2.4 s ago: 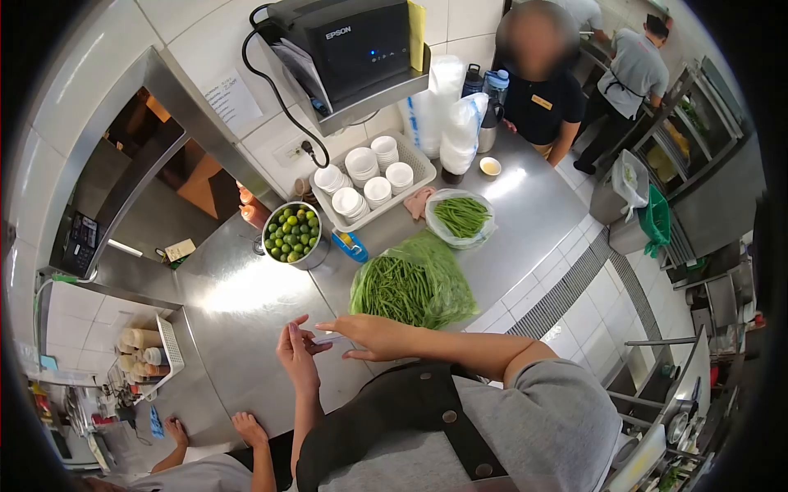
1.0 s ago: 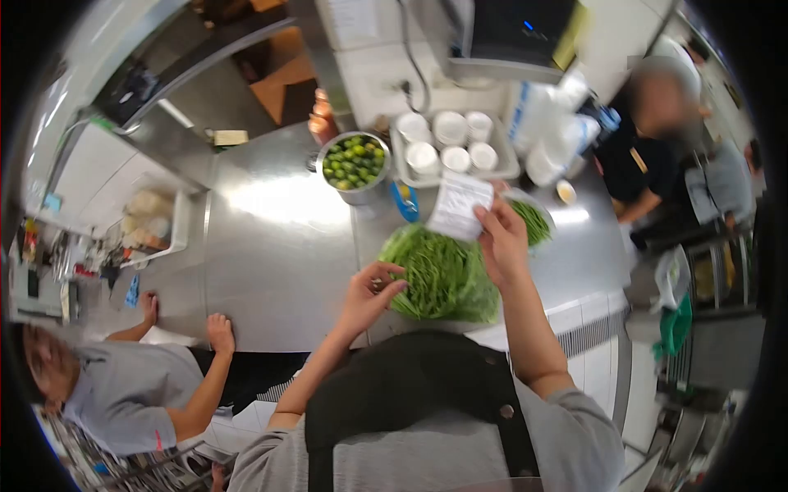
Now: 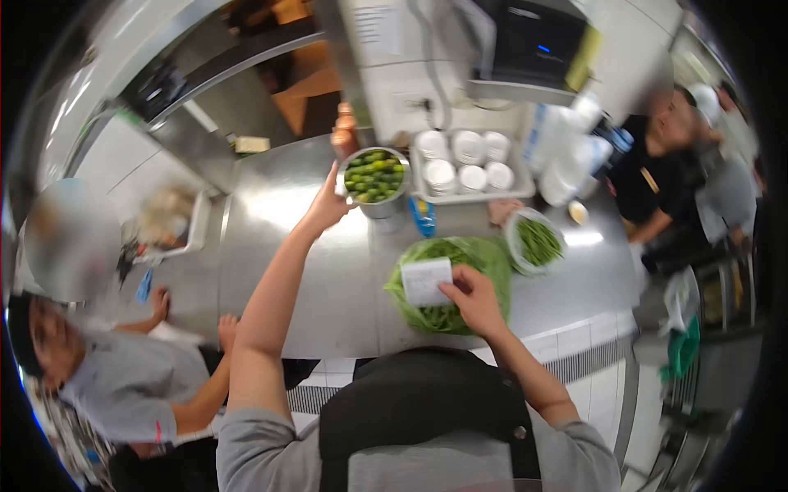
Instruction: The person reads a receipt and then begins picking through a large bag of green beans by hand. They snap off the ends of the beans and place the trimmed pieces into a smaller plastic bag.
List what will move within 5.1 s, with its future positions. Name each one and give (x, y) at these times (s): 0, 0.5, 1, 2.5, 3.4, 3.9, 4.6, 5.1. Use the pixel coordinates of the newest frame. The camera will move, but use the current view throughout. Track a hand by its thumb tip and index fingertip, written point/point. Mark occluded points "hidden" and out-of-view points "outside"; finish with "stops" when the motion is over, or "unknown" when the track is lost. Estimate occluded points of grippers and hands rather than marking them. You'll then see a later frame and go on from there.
white paper receipt: (426, 282) (396, 277) (376, 286) (395, 293) (392, 268) (429, 242) (551, 104) (528, 104)
left hand: (356, 205)/(332, 164) (392, 288)/(390, 277) (370, 287)/(374, 280) (388, 293)/(393, 285) (380, 266)/(383, 261) (393, 273)/(398, 271) (403, 314)/(406, 309) (397, 337)/(398, 334)
right hand: (441, 289)/(444, 286) (427, 259)/(432, 260) (424, 215)/(428, 221) (432, 224)/(436, 226) (384, 248)/(384, 250) (431, 224)/(428, 204) (526, 94)/(532, 84) (528, 92)/(526, 79)

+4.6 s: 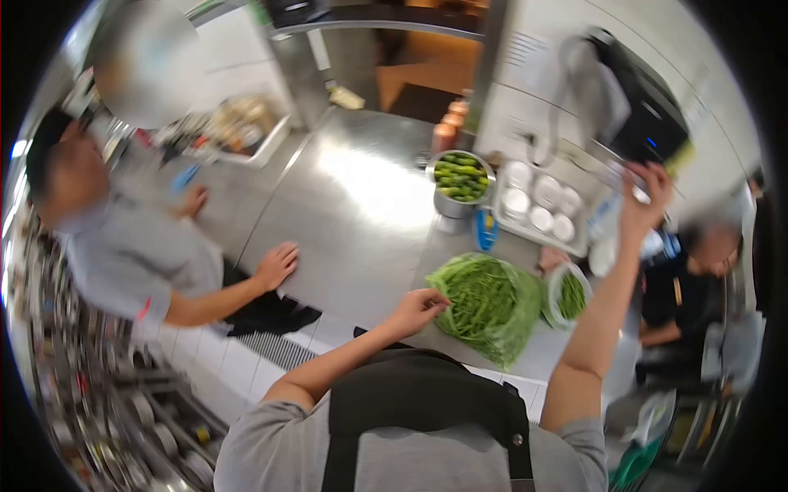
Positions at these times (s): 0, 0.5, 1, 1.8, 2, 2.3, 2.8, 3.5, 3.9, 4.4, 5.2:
white paper receipt: (638, 187) (620, 179) stops
handful of green beans: hidden hidden hidden hidden hidden hidden hidden hidden hidden (507, 310) (494, 285)
left hand: (444, 306)/(447, 304) (427, 325)/(429, 323) (405, 362)/(409, 359) (437, 364)/(439, 358) (470, 343)/(472, 335) (471, 345)/(473, 337) (558, 490)/(623, 451) (617, 379)/(622, 373) (619, 389)/(683, 352) (494, 314)/(500, 293) (489, 289)/(489, 287)
right hand: (627, 170)/(635, 165) (628, 170)/(631, 159) (611, 201)/(628, 174) (467, 385)/(465, 384) (496, 327)/(497, 325) (481, 307)/(490, 310) (483, 315)/(493, 314) (476, 304)/(484, 306) (495, 297)/(497, 296) (522, 310)/(522, 308) (506, 283)/(508, 284)

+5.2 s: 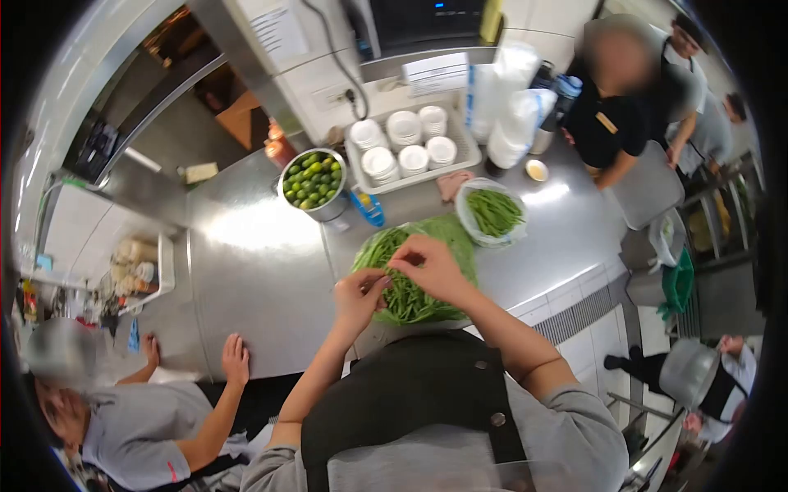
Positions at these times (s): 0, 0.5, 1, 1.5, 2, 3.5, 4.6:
handful of green beans: (387, 272) (389, 281) (370, 261) (355, 268) (369, 279) (373, 268) (332, 238)
left hand: (385, 278)/(387, 274) (382, 286)/(383, 282) (369, 255)/(366, 254) (349, 261)/(352, 261) (357, 269)/(367, 266) (387, 272)/(386, 263) (331, 231)/(331, 229)
right hand: (394, 263)/(398, 262) (396, 266)/(397, 271) (390, 278)/(387, 279) (379, 291)/(378, 287) (389, 282)/(391, 280) (384, 254)/(381, 244) (365, 267)/(364, 263)

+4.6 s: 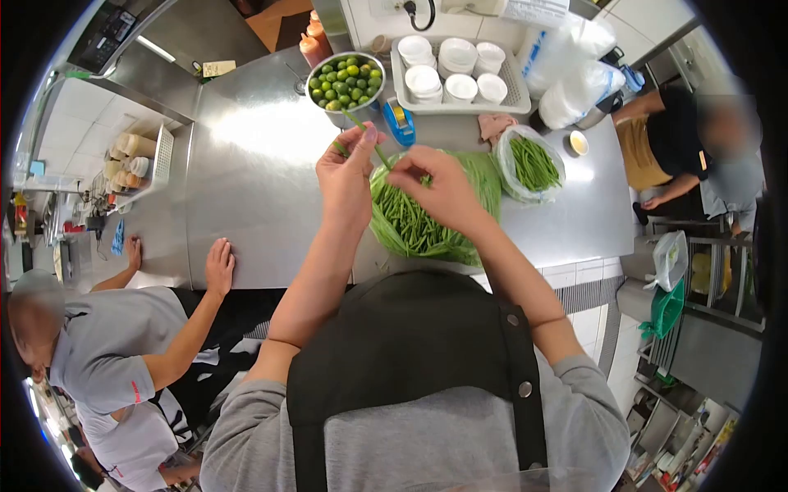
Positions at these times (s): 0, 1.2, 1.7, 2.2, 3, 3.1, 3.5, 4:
handful of green beans: (367, 139) (395, 183) (348, 186) (353, 188) (362, 196) (357, 192) (363, 205) (400, 240)
left hand: (369, 129)/(367, 129) (412, 194)/(409, 185) (372, 179)/(371, 176) (374, 177)/(373, 181) (361, 188)/(367, 179) (353, 183)/(361, 175) (355, 187)/(367, 184) (400, 213)/(400, 249)
right hand: (398, 180)/(397, 175) (413, 177)/(415, 172) (388, 202)/(386, 201) (385, 227)/(387, 226) (426, 231)/(429, 225) (427, 231)/(430, 226) (440, 229)/(433, 230) (455, 217)/(445, 218)

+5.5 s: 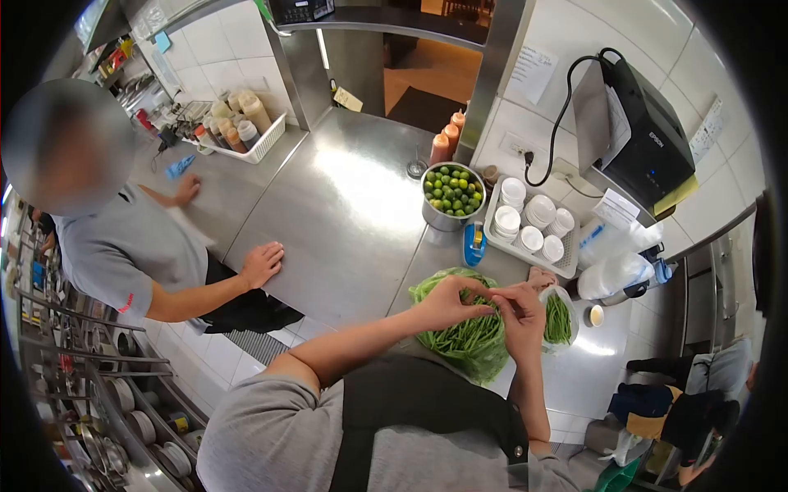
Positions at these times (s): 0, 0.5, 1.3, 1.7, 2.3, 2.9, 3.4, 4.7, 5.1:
handful of green beans: (480, 296) (468, 307) (454, 291) (437, 267) (414, 292) (441, 284) (454, 268) (467, 287) (460, 302)
left hand: (490, 308)/(491, 298) (476, 317)/(473, 311) (458, 279)/(461, 289) (430, 252)/(438, 258) (420, 273)/(426, 281) (438, 290)/(432, 288) (458, 271)/(449, 266) (477, 300)/(464, 297) (468, 306)/(457, 306)
right hand: (497, 300)/(495, 294) (488, 305)/(490, 307) (453, 321)/(453, 309) (483, 296)/(480, 298) (475, 319)/(475, 313) (464, 289)/(463, 281) (459, 277)/(457, 271) (485, 285)/(482, 280) (486, 294)/(487, 288)

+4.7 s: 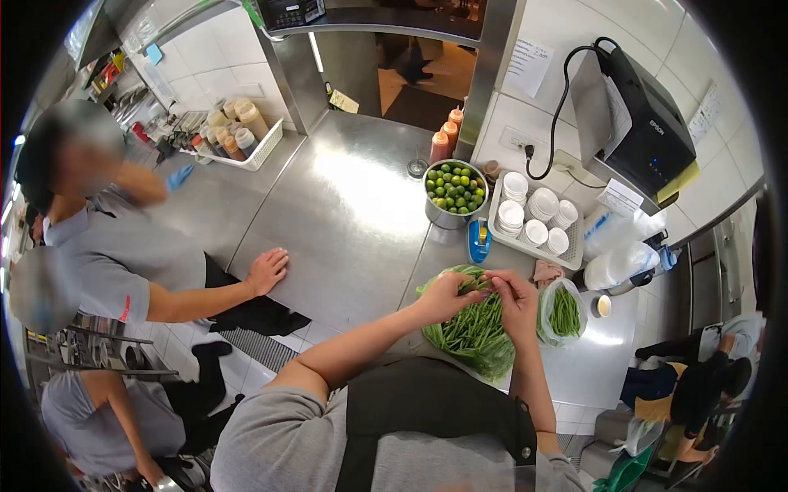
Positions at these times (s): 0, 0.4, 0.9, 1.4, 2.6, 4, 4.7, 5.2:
handful of green beans: (475, 284) (469, 299) (479, 302) (443, 259) (414, 250) (440, 270) (423, 277) (418, 284)
left hand: (485, 297)/(472, 294) (477, 303)/(465, 304) (474, 311)/(468, 304) (447, 249)/(449, 269) (415, 239)/(423, 254) (462, 263)/(465, 263) (431, 257)/(432, 269) (434, 271)/(431, 278)
right hand: (493, 281)/(490, 276) (494, 291)/(495, 284) (498, 295)/(498, 299) (478, 330)/(478, 320) (472, 299)/(472, 294) (479, 310)/(483, 317) (478, 301)/(474, 299) (454, 309)/(453, 304)

